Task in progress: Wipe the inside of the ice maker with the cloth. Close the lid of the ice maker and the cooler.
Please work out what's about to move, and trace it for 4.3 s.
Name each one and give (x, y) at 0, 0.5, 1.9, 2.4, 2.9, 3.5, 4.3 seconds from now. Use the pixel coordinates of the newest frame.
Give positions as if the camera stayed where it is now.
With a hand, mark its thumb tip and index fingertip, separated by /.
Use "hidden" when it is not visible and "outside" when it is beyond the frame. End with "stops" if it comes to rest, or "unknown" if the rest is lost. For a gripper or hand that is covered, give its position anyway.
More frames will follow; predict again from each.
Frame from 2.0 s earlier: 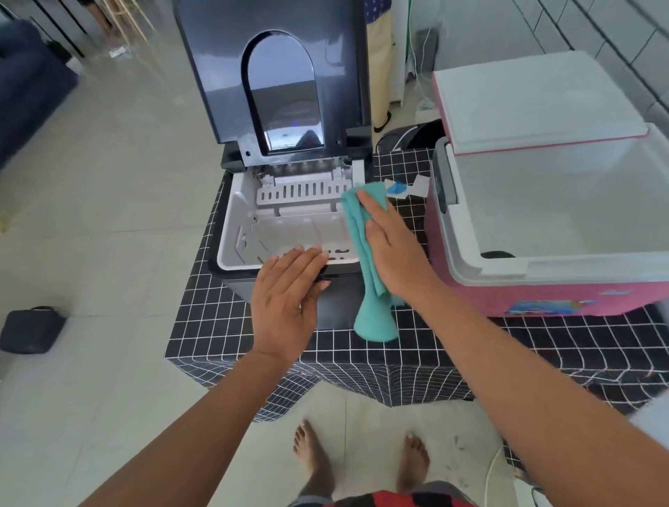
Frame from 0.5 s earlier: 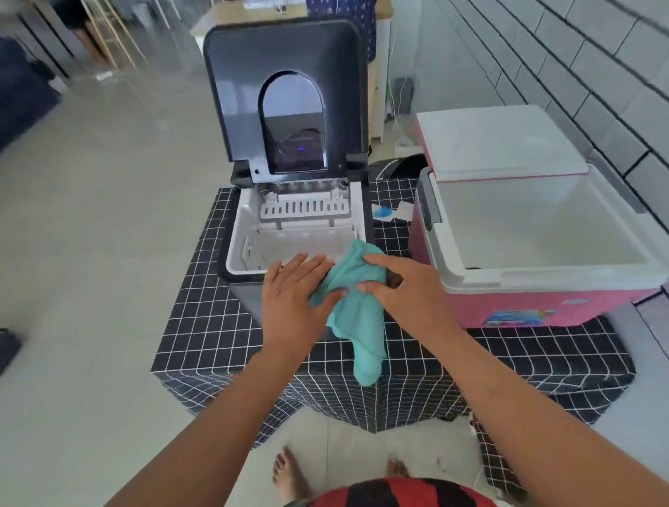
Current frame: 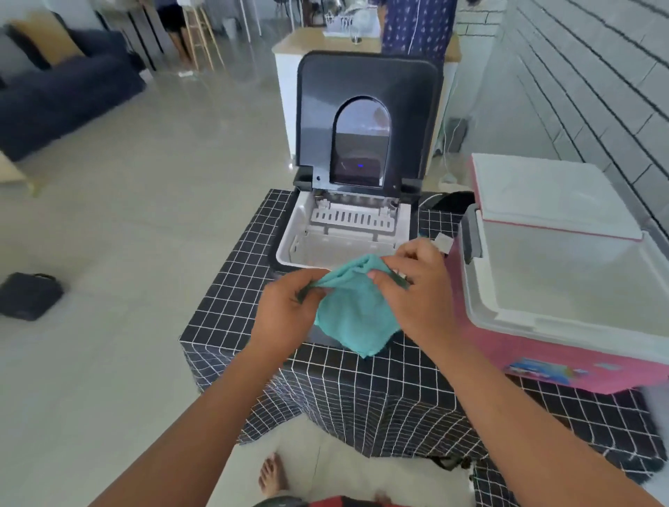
teal cloth: (355, 305) (205, 303) (244, 279) stops
black ice maker lid: (364, 123) (364, 123) (364, 123) (365, 121) (367, 127) (365, 131) (354, 155)
left hand: (324, 288)/(335, 276) (210, 277)/(202, 277) (231, 202)/(237, 204) (315, 88)/(312, 78) (325, 58)/(306, 52) (315, 58)/(304, 72) (300, 134)/(289, 140)
right hand: (370, 271)/(375, 264) (220, 258)/(223, 262) (248, 189)/(246, 182) (405, 138)/(409, 129) (412, 70)/(433, 66) (436, 66)/(432, 72) (416, 146)/(413, 147)

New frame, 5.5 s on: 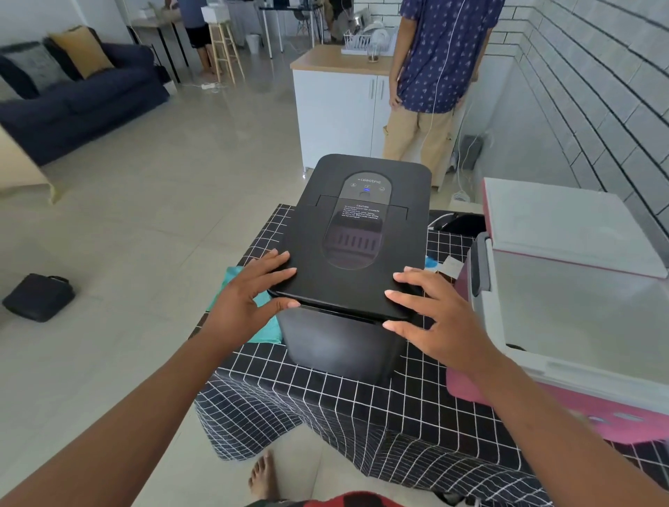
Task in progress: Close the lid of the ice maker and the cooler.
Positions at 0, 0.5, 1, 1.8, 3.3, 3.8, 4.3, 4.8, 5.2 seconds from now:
pink and white cooler lid: (570, 225) (570, 225) (570, 225) (566, 224) (657, 288) (609, 316) (602, 320) (599, 317) (613, 326)
left hand: (295, 303)/(294, 268) (356, 229)/(364, 223) (532, 206)/(524, 197) (552, 183)/(489, 186) (612, 306)/(608, 281) (557, 373)/(579, 335) (577, 330)/(538, 283) (567, 306)/(536, 271) (552, 275)/(528, 242)
right hand: (388, 322)/(387, 292) (442, 282)/(439, 262) (628, 239)/(640, 211) (618, 221)/(654, 212) outside (638, 399)/(641, 335) (632, 341)/(639, 317) (634, 324)/(646, 295) (609, 281)/(613, 243)

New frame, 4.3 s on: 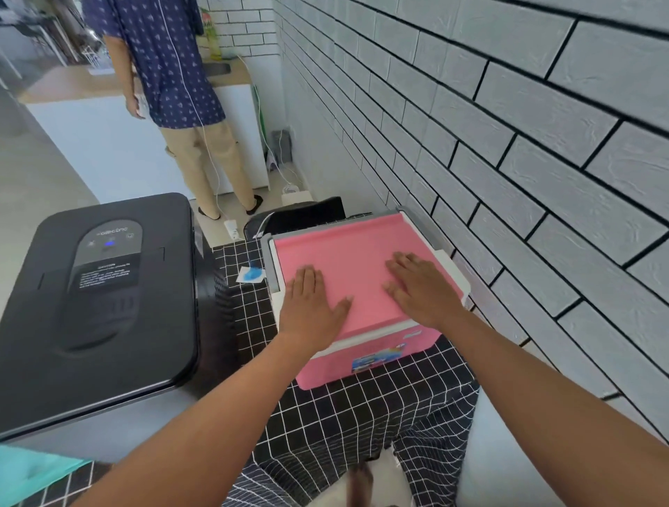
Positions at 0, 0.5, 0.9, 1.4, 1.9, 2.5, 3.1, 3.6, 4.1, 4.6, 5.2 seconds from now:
pink and white cooler lid: (361, 277) (359, 274) (368, 278) (368, 278) (368, 278) (355, 274) (430, 417) outside hidden hidden hidden
pink cooler with grey handle: (364, 319) (364, 319) (364, 319) (364, 319) (369, 294) (349, 292) (403, 440) outside hidden hidden hidden
left hand: (347, 294)/(314, 266) (338, 275)/(313, 254) (329, 250)/(307, 228) (330, 253)/(310, 218) (319, 223)/(328, 200) (314, 204)/(333, 180) (454, 256)/(539, 230) unknown
right hand: (385, 282)/(388, 259) (385, 267)/(387, 241) (366, 238)/(363, 205) (355, 220)/(362, 210) (385, 209)/(371, 193) (402, 210)/(399, 184) outside unknown

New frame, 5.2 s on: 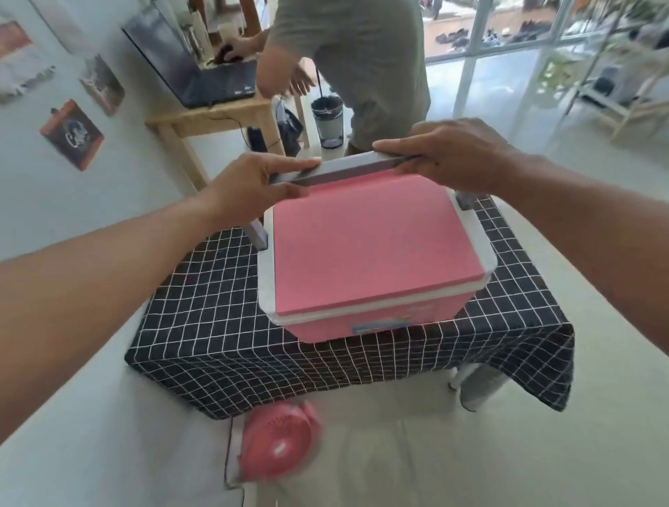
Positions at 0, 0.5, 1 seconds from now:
left hand: (309, 191)/(317, 160) (321, 178)/(330, 154) (323, 176)/(322, 173)
right hand: (394, 161)/(372, 140) (394, 165)/(380, 142) (388, 169)/(391, 164)

